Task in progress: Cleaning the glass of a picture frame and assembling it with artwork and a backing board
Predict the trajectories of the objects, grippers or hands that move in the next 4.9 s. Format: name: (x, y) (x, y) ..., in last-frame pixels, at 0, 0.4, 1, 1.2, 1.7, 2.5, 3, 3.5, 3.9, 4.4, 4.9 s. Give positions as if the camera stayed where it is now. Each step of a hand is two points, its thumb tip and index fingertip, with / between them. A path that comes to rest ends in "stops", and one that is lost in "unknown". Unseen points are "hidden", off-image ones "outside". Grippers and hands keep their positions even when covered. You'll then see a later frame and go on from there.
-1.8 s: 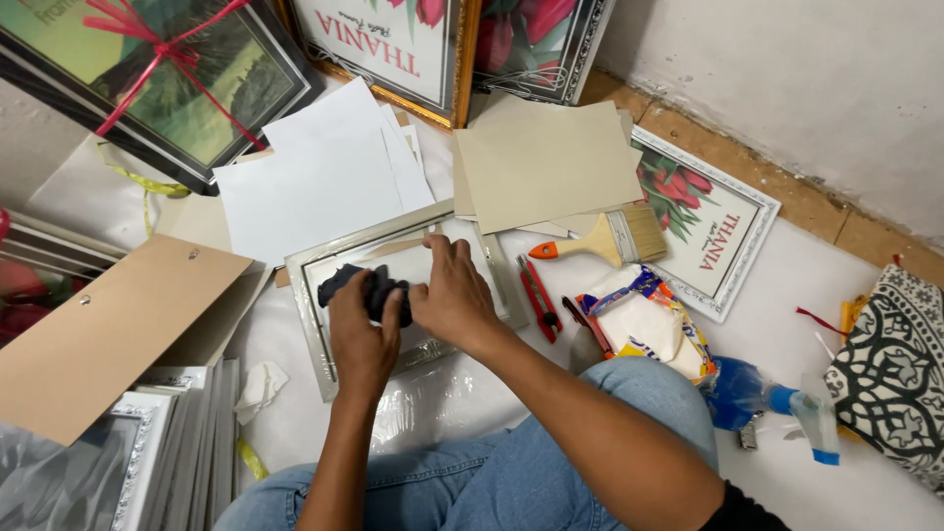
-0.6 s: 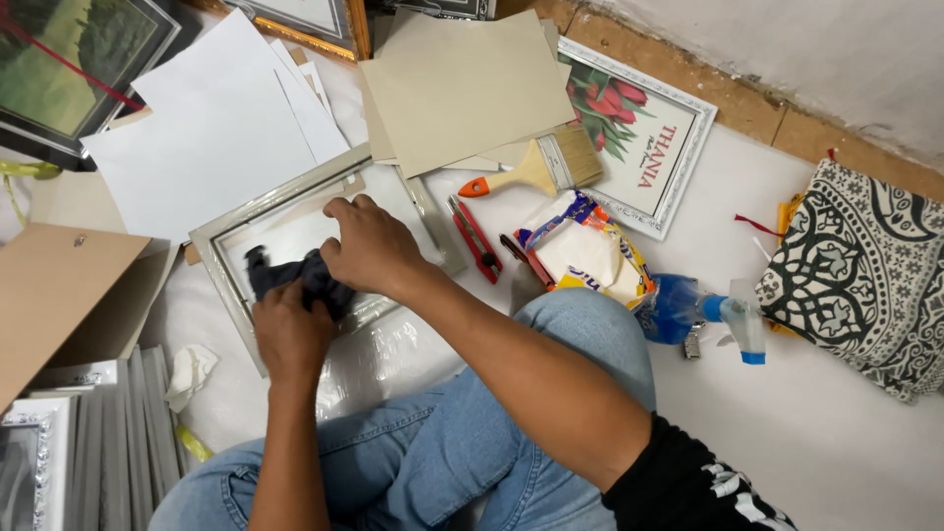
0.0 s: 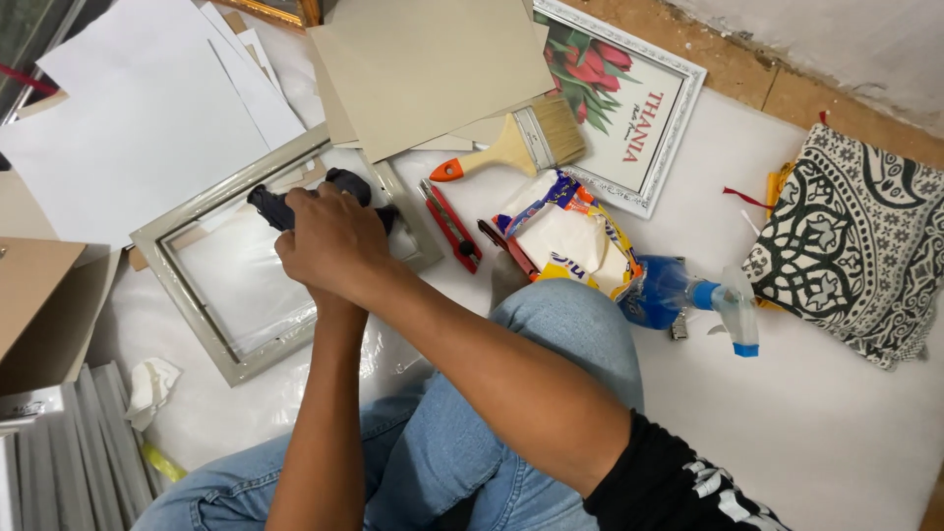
dark cleaning cloth: (327, 196) (242, 245) (297, 232) (314, 273) (314, 283) (497, 175) stops
silver-grey picture frame: (285, 252) (285, 252) (285, 252) (285, 252) (285, 252) (285, 252) (285, 252) (285, 252) (285, 252) (292, 265) (305, 281)
left hand: (346, 240)/(321, 227) (258, 263)/(230, 248) (360, 242)/(332, 223) (325, 294)/(298, 271) (317, 283)/(300, 291) (438, 152)/(433, 122) (365, 153)/(391, 124) (337, 150)/(313, 131) (250, 294)/(215, 280) (183, 312)/(161, 324) (185, 316)/(159, 330)
right hand: (293, 236)/(297, 212) (302, 224)/(307, 202) (281, 231)/(282, 218) (287, 234)/(284, 219) (271, 228)/(273, 211) (253, 199)/(240, 198) (239, 213)/(224, 211) (250, 201)/(234, 196) (271, 208)/(261, 200) (367, 228)/(395, 185) (375, 225)/(407, 188)

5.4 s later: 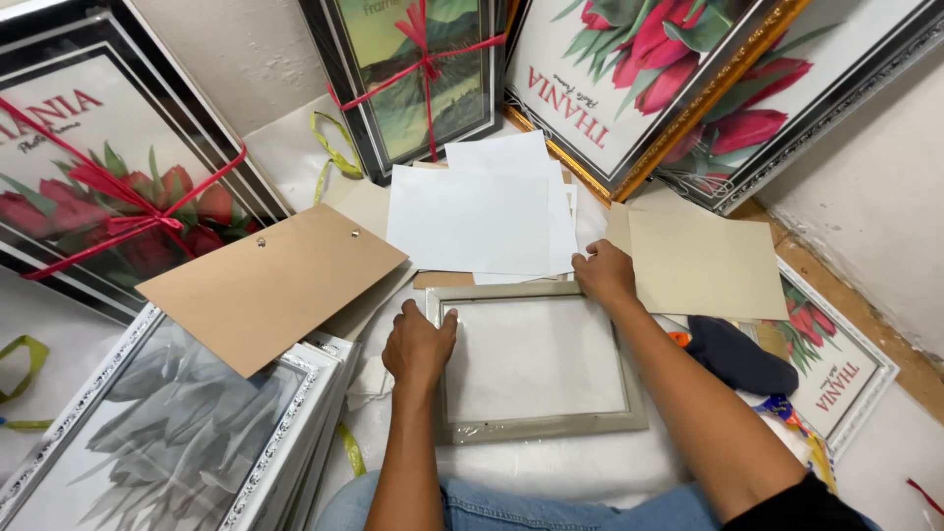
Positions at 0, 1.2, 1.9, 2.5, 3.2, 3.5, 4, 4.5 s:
white artwork sheet: (562, 221) (564, 194) (528, 307) (524, 366) stops
left hand: (452, 315)/(415, 312) (461, 306)/(421, 298) (450, 305)/(443, 311) (440, 380)/(428, 374) (444, 371)/(408, 355) (436, 374)/(407, 358) (441, 378)/(410, 355) (463, 402)/(453, 342)
right hand: (576, 261)/(590, 256) (601, 218)/(608, 219) (625, 349)/(630, 341) (590, 364)/(581, 321) (590, 382)/(579, 335) (590, 385)/(580, 336) stops

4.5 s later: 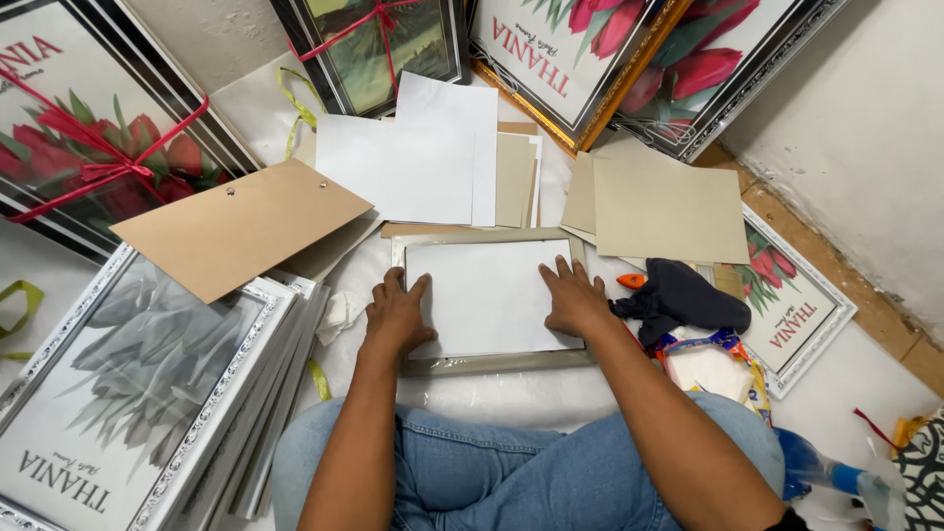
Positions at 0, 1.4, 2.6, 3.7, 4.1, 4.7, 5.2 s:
clear plastic sheet: (494, 389) (494, 389) (500, 390) (490, 324) (496, 308) (489, 290) (493, 290)
left hand: (433, 333)/(424, 279) (430, 337)/(421, 280) (480, 332)/(484, 323) (453, 306)/(453, 301) (450, 273)/(438, 264) (478, 316)/(448, 273) (468, 319)/(434, 274)
right hand: (558, 321)/(546, 269) (576, 336)/(552, 267) (552, 294)/(558, 252) (531, 329)/(530, 318) (550, 263)/(554, 248) (506, 323)/(514, 283) (513, 315)/(518, 264)

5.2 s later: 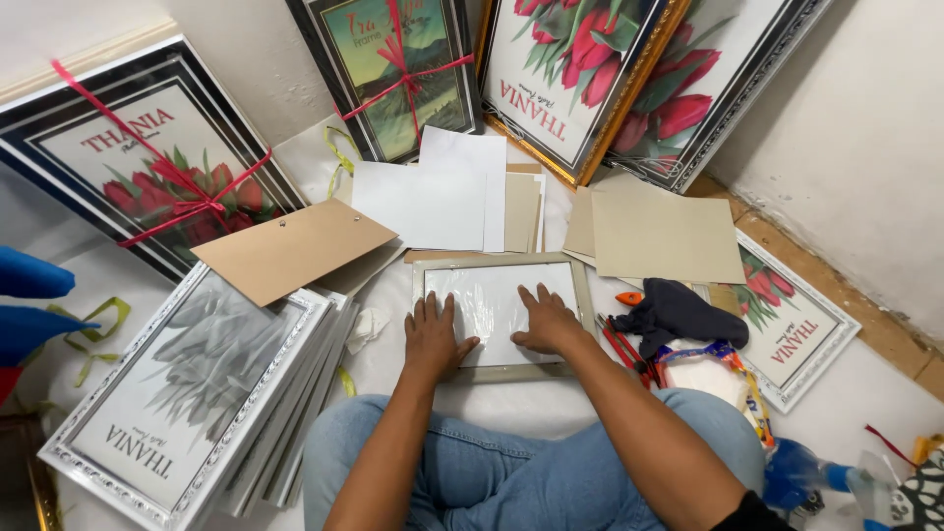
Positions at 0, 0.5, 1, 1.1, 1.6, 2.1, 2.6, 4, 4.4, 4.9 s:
clear plastic sheet: (500, 311) (506, 309) (509, 319) (508, 318) (501, 318) (495, 320) (498, 322) (497, 320) (497, 320) (486, 273)
left hand: (477, 338)/(448, 298) (491, 346)/(459, 298) (475, 345)/(446, 306) (474, 343)/(445, 306) (440, 330)/(414, 305) (431, 325)/(404, 314) (441, 336)/(408, 308) (454, 374)/(440, 343) (457, 378)/(440, 343) (446, 298)/(420, 295)
right hand: (518, 335)/(524, 290) (539, 336)/(548, 291) (534, 341)/(541, 295) (534, 341)/(540, 295) (536, 324)/(548, 297) (537, 318)/(554, 290) (547, 331)/(568, 298) (566, 370)/(569, 360) (568, 378)/(572, 367) (563, 380)/(570, 365)

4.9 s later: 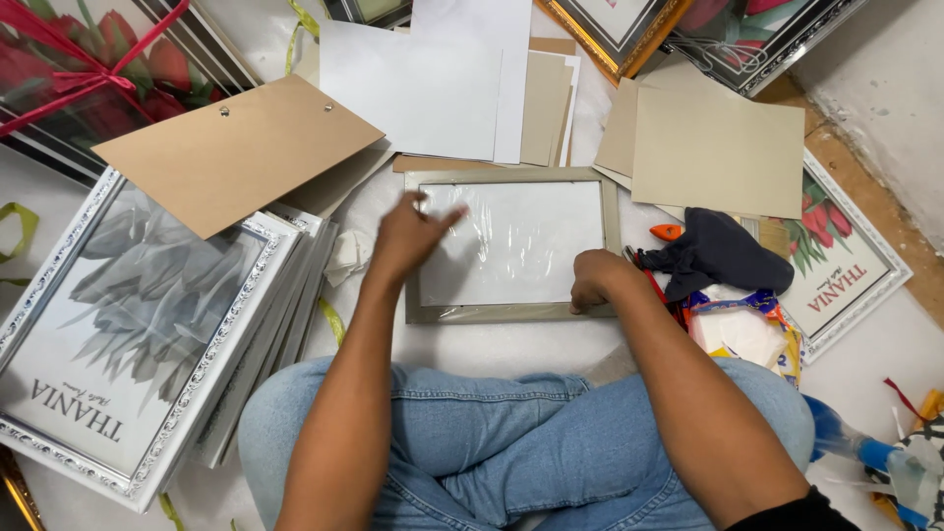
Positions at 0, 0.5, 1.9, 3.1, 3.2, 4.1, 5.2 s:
brown backing board: (239, 150) (237, 148) (527, 245) (522, 261) (518, 253) (519, 243) (518, 243)
left hand: (452, 222)/(417, 212) (270, 166)/(291, 183) (521, 283)/(548, 298) (584, 373)/(579, 342) (542, 354)/(559, 299) (496, 291)/(517, 251) (493, 291)/(514, 255)
right hand: (578, 312)/(585, 294) (572, 301)/(580, 284) (612, 230)/(618, 204) (599, 255)/(594, 232) (593, 252)/(592, 230) (588, 245)/(591, 217) (603, 261)/(594, 217)

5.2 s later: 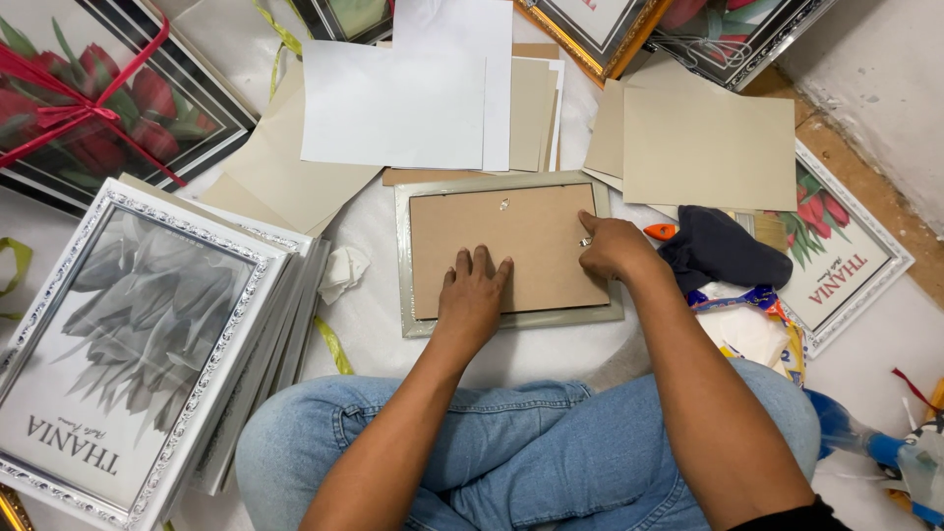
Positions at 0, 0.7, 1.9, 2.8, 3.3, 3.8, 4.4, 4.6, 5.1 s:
brown backing board: (507, 251) (505, 251) (509, 247) (508, 237) (507, 240) (507, 239) (506, 236) stops
left hand: (486, 300)/(506, 262) (487, 311)/(505, 262) (410, 285)/(398, 258) (447, 307)/(464, 247) (448, 308)/(464, 249) (452, 310)/(469, 246) (467, 302)/(484, 250) (474, 298)/(493, 258) (476, 296)/(490, 259)
right hand: (595, 264)/(584, 221) (592, 259)/(584, 220) (512, 306)/(485, 278) (605, 290)/(594, 275) (585, 284)/(589, 235) (589, 274)/(589, 227) (598, 275)/(587, 229) (615, 258)/(600, 222) (608, 239)/(611, 239)

